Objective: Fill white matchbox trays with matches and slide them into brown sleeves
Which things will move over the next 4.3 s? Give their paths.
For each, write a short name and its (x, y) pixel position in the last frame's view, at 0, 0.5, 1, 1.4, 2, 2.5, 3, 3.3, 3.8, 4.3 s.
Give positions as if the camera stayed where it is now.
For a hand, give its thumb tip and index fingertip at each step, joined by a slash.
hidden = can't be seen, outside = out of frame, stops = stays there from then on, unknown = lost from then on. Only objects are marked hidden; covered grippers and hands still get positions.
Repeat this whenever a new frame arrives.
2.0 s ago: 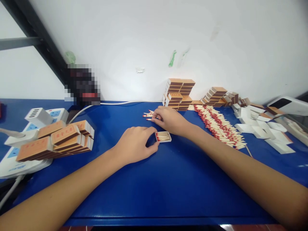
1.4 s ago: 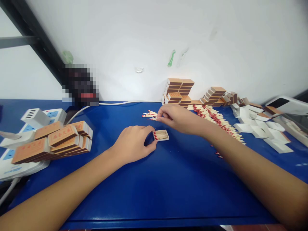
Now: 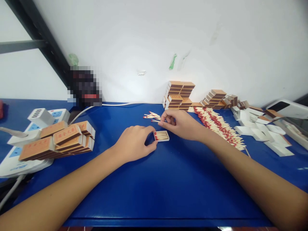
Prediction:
red-tipped match: (157, 121) (160, 132) (159, 132) hidden hidden hidden hidden hidden hidden hidden
white matchbox tray with matches: (162, 136) (161, 135) (161, 136) (161, 136) (161, 134) (159, 133) (157, 131) (157, 129) (159, 130) hidden
brown matchbox sleeve: (218, 92) (218, 92) (218, 92) (218, 92) (219, 92) (195, 104) (172, 131) (170, 128) (166, 129) (163, 134)
left hand: (155, 141)/(154, 136) (156, 141)/(150, 140) (155, 141)/(155, 136) (154, 141)/(154, 136) (154, 140)/(154, 134) (153, 138)/(152, 132) (153, 136)/(152, 130) (153, 134)/(152, 128) (158, 136)/(155, 128) (165, 142)/(156, 127)
right hand: (159, 124)/(162, 125) (165, 132)/(156, 135) (161, 133)/(162, 135) (160, 134)/(162, 137) (217, 90)/(225, 91) (193, 105)/(198, 100) (176, 136)/(175, 130) (173, 135)/(172, 130) (170, 134)/(167, 128) (164, 140)/(163, 132)

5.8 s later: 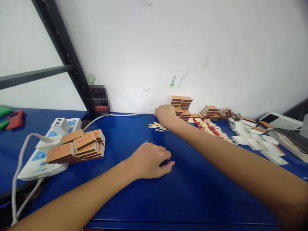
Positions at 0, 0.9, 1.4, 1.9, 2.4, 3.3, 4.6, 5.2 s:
pair of brown matchboxes: (85, 141) (90, 140) (93, 134) (130, 115) (151, 116) (150, 115) (162, 114) (162, 114)
brown matchbox: (98, 134) (98, 134) (98, 134) (98, 134) (98, 134) (98, 134) (129, 134) (154, 111)
left hand: (171, 163)/(164, 164) (84, 155)/(102, 130) (94, 144)/(108, 121) (129, 124)/(137, 105) (147, 123)/(155, 110) (147, 119)/(149, 109) (122, 139)/(119, 127) (149, 116)/(148, 112)
right hand: (157, 117)/(156, 116) (183, 136)/(182, 138) (184, 136)/(182, 139) (181, 140)/(179, 143) (181, 139)/(180, 142) (181, 140)/(180, 144) (180, 144)/(179, 147) (179, 144)/(178, 146)

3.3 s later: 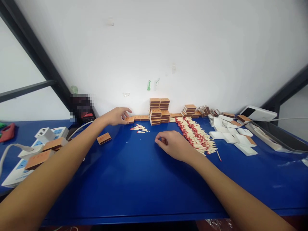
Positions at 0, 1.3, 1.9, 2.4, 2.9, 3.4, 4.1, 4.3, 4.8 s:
pair of brown matchboxes: (130, 119) (141, 117) stops
brown matchbox: (104, 139) (104, 138) (133, 115) stops
small stack of brown matchboxes: hidden hidden hidden hidden (79, 142) (84, 145) (92, 150) (95, 151) (94, 146)
left hand: (129, 123)/(132, 113) (102, 144)/(102, 132) (132, 120)/(131, 116) (95, 147)/(99, 137) (79, 147)/(86, 133) unknown

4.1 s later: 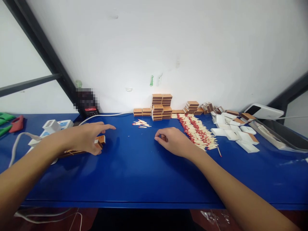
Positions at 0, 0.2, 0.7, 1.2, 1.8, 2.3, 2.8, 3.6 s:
small stack of brown matchboxes: (95, 141) (98, 142) (97, 138) (97, 138) (98, 138) (100, 139) (142, 112) (147, 115)

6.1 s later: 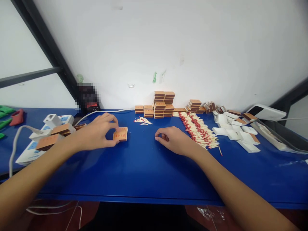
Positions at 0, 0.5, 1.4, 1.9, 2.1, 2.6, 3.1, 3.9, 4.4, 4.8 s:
small stack of brown matchboxes: (120, 134) (122, 126) (139, 112) stops
pair of brown matchboxes: hidden hidden (84, 127) (84, 127) (84, 127) (85, 127) (88, 125) (88, 129) (91, 130) (87, 138)
left hand: (119, 140)/(117, 135) (122, 130)/(123, 125) (140, 116)/(139, 110) (140, 115)/(139, 111) (141, 114)/(139, 111) (83, 128)/(84, 124) (90, 121)/(89, 121) (87, 132)/(89, 130) (94, 130)/(88, 129) (87, 141)/(80, 138)

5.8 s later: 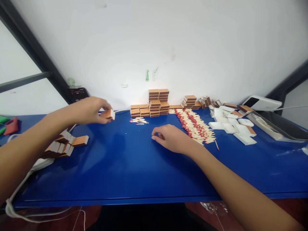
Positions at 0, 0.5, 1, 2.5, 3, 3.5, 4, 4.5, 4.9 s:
pair of brown matchboxes: (108, 115) (142, 102) stops
brown matchbox: hidden hidden hidden (55, 131) (55, 127) (103, 112) (134, 102) (124, 114) (123, 113)
left hand: (110, 120)/(108, 115) (142, 108)/(141, 104) (142, 106)/(142, 100) (59, 136)/(60, 130) (59, 131)/(52, 127) unknown

